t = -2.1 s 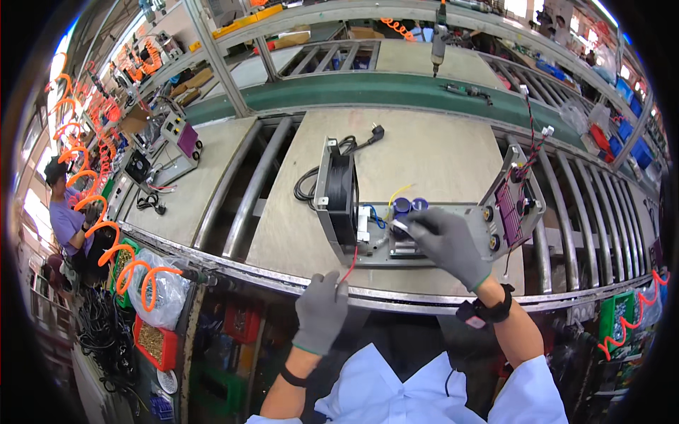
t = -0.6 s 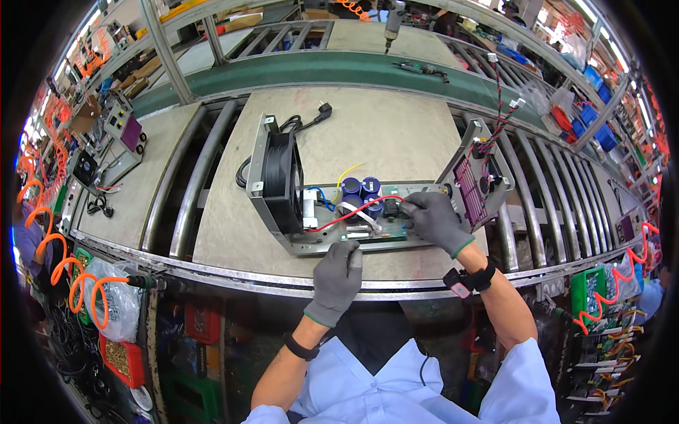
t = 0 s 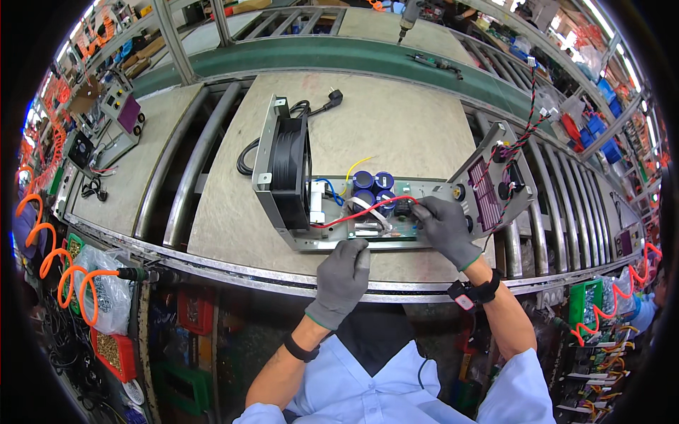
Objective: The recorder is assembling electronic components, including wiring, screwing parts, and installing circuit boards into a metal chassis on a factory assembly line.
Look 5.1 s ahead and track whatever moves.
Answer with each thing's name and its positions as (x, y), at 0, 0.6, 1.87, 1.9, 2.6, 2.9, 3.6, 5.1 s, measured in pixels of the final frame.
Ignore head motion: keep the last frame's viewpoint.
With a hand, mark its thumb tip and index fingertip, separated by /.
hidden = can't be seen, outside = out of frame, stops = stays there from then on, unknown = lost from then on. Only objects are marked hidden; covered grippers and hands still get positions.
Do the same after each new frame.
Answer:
black sleeved cable with white connector: hidden hidden hidden hidden (512, 382) (552, 343) (464, 137) (466, 166)
left hand: (363, 252)/(363, 244) (362, 253)/(362, 245) (404, 277)/(411, 267) (399, 273)/(406, 263) (407, 279)/(410, 273) (399, 270)/(401, 250) (398, 271)/(398, 249) (399, 278)/(397, 255)
right hand: (413, 207)/(413, 207) (410, 214)/(412, 210) (507, 357)/(508, 363) (506, 357)/(508, 364) (532, 367)/(536, 369) (611, 305)/(606, 301) (383, 173)/(383, 168) (390, 199)/(390, 198)

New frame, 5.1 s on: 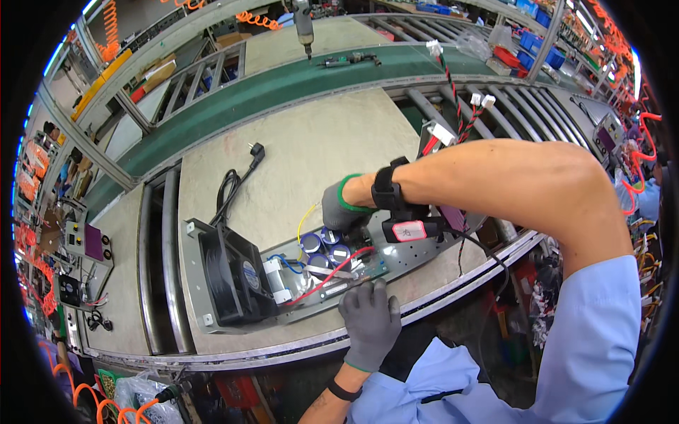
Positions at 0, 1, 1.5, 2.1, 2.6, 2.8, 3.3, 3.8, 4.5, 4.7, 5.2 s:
black sleeved cable with white connector: (414, 164) (375, 193) stops
large green circuit board assembly: (629, 318) (629, 318) (629, 318) (629, 318) (629, 312) (641, 334) (611, 385) (431, 340) (486, 296) (440, 295) (395, 245)
left hand: (393, 300)/(381, 281) (383, 297)/(374, 276) (370, 294)/(360, 276) (349, 287)/(342, 266) (356, 292)/(350, 271) (401, 316)/(399, 294) (564, 354)/(548, 320) outside/(356, 376) (429, 387)/(474, 412) outside/(111, 397) (266, 392)/(351, 339)
right hand: (353, 229)/(354, 227) (350, 261)/(354, 246) (311, 241)/(324, 214) (623, 314)/(626, 323) (644, 309)/(633, 310) unknown

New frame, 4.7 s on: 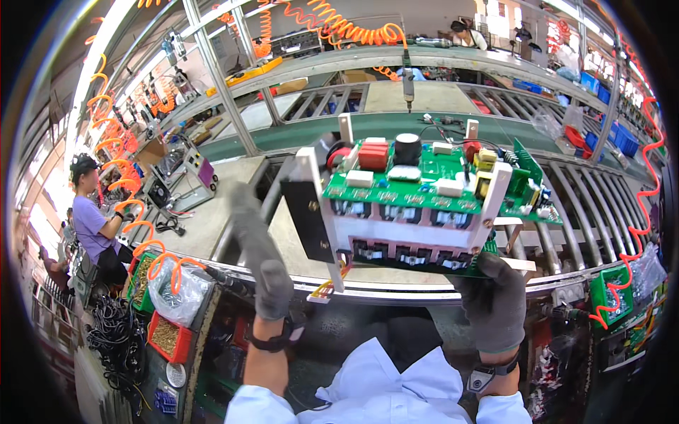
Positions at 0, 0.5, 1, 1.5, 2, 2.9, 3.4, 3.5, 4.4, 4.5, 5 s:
large green circuit board assembly: (419, 201) (414, 199) (415, 209) (402, 225) (354, 223) (305, 183) (332, 182) (336, 185) (409, 163) (409, 168) (425, 193)
twisted red and black wires with white connectors: (456, 152) (456, 152) (456, 152) (456, 152) (456, 152) (447, 156) (444, 163) (439, 166) (491, 164) (493, 166) (500, 165)
left hand: (270, 279)/(235, 190) (310, 258)/(375, 245) (373, 276)/(383, 264) (316, 260)/(346, 235) (273, 254)/(305, 231) (230, 248)/(260, 209) (292, 244)/(264, 224) (269, 242)/(278, 216) (339, 184)/(363, 178) (346, 185)/(368, 183) (384, 207)/(389, 211)
right hand: (490, 260)/(467, 248) (466, 250)/(453, 233) (460, 260)/(455, 240) (443, 281)/(444, 258) (404, 254)/(395, 234) (449, 204)/(449, 160) (435, 197)/(440, 190) (439, 175)/(444, 172) (487, 153)/(476, 163) (491, 151)/(478, 163) (497, 153)/(482, 164)

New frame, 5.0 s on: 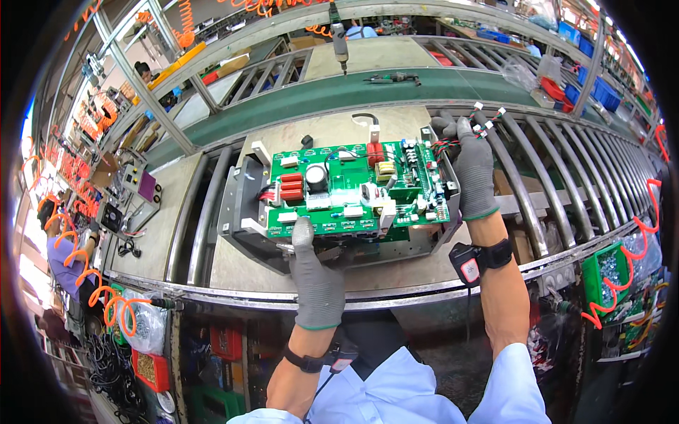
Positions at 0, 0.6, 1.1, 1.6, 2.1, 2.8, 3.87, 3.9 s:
large green circuit board assembly: (352, 191) (345, 199) (334, 192) (328, 201) stops
twisted red and black wires with white connectors: (465, 132) (455, 134) (461, 123) (399, 173) (393, 186) (388, 199) (359, 159) (359, 159)
left hand: (296, 220)/(316, 212) (304, 221)/(319, 216) (325, 197)/(343, 218) (325, 281)/(312, 269) (318, 266)/(312, 269) (292, 260)/(256, 229) (362, 304)/(363, 290) (370, 299)/(370, 282)
right hand: (458, 117)/(439, 133) (459, 116)/(441, 133) (441, 122)/(435, 125) (389, 183)/(392, 159) (389, 193)/(395, 176) (389, 208)/(394, 188) (501, 329)/(501, 324) (519, 332)/(519, 328)

